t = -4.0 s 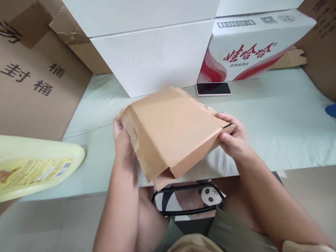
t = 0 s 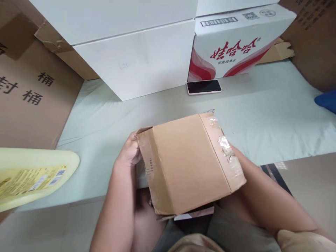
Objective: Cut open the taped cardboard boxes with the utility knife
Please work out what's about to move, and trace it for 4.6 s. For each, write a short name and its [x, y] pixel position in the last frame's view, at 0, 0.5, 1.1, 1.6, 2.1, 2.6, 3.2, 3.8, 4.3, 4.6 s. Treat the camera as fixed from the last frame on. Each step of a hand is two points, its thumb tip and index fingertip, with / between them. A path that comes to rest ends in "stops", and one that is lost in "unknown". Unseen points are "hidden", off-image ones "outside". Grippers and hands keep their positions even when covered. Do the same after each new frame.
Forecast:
small brown cardboard box: [188, 165] [178, 156] [180, 156] [179, 155] [181, 161] [175, 155] [178, 146] [179, 149] [180, 150] [173, 148]
left hand: [154, 139]/[151, 134] [150, 138]/[146, 136] [149, 135]/[152, 132] [149, 131]/[150, 129] [154, 134]/[152, 131] [148, 131]/[148, 130] [154, 135]/[153, 131] [155, 137]/[155, 132] [157, 139]/[157, 134] [151, 134]/[150, 132]

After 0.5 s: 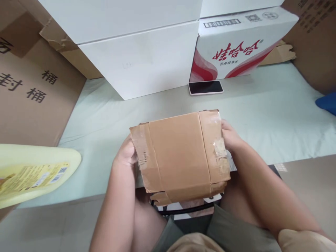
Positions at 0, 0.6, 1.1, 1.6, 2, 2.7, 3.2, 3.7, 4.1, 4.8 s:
small brown cardboard box: [180, 155] [181, 155] [180, 155] [183, 161] [177, 154] [179, 145] [181, 148] [181, 150] [174, 147] [153, 114]
left hand: [152, 137]/[148, 135] [152, 134]/[154, 131] [151, 130]/[152, 128] [156, 133]/[154, 130] [150, 130]/[150, 129] [156, 134]/[155, 130] [157, 136]/[157, 131] [159, 138]/[159, 133] [154, 133]/[152, 131] [123, 119]/[122, 119]
right hand: [206, 122]/[205, 128] [206, 116]/[201, 120] [203, 124]/[203, 124] [202, 117]/[206, 127] [199, 124]/[198, 128] [210, 116]/[206, 114] [201, 119]/[210, 127] [202, 120]/[213, 131] [212, 108]/[213, 121] [198, 127]/[197, 130]

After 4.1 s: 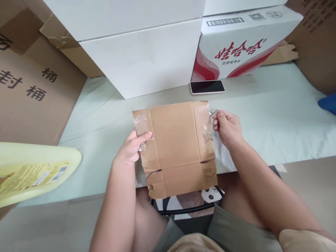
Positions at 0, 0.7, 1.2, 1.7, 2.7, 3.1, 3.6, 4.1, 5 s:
small brown cardboard box: [176, 147] [154, 114] outside outside [268, 57] stops
left hand: [155, 133]/[153, 130] [124, 118]/[123, 118] [114, 118]/[125, 119] [124, 117]/[134, 118] [117, 117]/[128, 119] [115, 120]/[127, 121] [113, 116]/[126, 120] [110, 116]/[123, 120] [101, 117]/[117, 120]
right hand: [214, 107]/[214, 120] [200, 127]/[199, 130] [323, 125]/outside outside [205, 99]/[202, 85] [207, 99]/[204, 86] [207, 100]/[203, 85] [207, 99]/[204, 84] [194, 95]/[192, 89]

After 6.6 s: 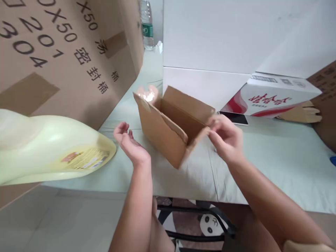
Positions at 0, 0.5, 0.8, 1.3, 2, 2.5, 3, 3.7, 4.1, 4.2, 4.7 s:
brown cardboard box with torn taped flaps: [173, 126] [225, 141] [220, 150] [215, 151] [212, 153] [215, 153] [217, 153] [215, 153] stops
left hand: [124, 133]/[125, 125] [171, 132]/[175, 133] [177, 132]/[170, 131] [178, 132]/[180, 126] [179, 132]/[179, 126] [175, 136]/[179, 131] [177, 136]/[181, 129] [177, 137]/[181, 132] [176, 136]/[182, 132] stops
right hand: [205, 130]/[210, 138] [230, 161]/[251, 140] [228, 170]/[224, 153] [234, 173]/[223, 156] [231, 170]/[222, 159] [237, 171]/[224, 159] [239, 173]/[225, 159] [239, 171]/[226, 159] [236, 168]/[225, 159] [234, 168]/[224, 160] [232, 168]/[224, 160]

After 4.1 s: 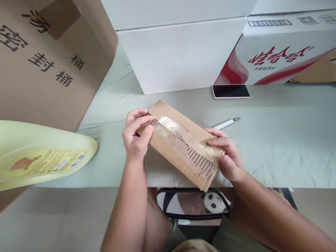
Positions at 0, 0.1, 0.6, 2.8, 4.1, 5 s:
brown cardboard box with torn taped flaps: [180, 144] [180, 144] [181, 144] [191, 129] [181, 146] [205, 152]
white utility knife: [224, 125] [224, 125] [224, 125] [224, 125] [221, 126] [282, 149]
left hand: [149, 125]/[154, 120] [149, 125]/[156, 119] [148, 123]/[157, 120] [168, 129]/[165, 136] [158, 126]/[155, 110] [179, 129]/[177, 115]
right hand: [220, 155]/[207, 146] [218, 156]/[206, 147] [216, 156]/[206, 147] [217, 151]/[209, 135] [213, 132]/[209, 121] [251, 151]/[253, 152]

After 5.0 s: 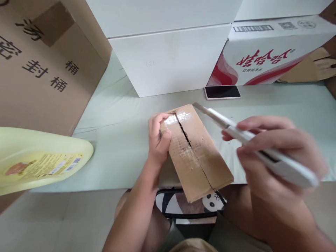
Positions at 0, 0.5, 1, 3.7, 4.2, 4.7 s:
brown cardboard box with torn taped flaps: [195, 152] [189, 154] [188, 154] [157, 142] [173, 135] [189, 116]
white utility knife: [257, 146] [204, 146] [199, 150] [214, 125] hidden hidden
right hand: [232, 148]/[232, 150] [202, 151]/[196, 155] [198, 155]/[196, 161] [212, 140]/[192, 141] [210, 152]/[207, 121] [196, 148]/[198, 133]

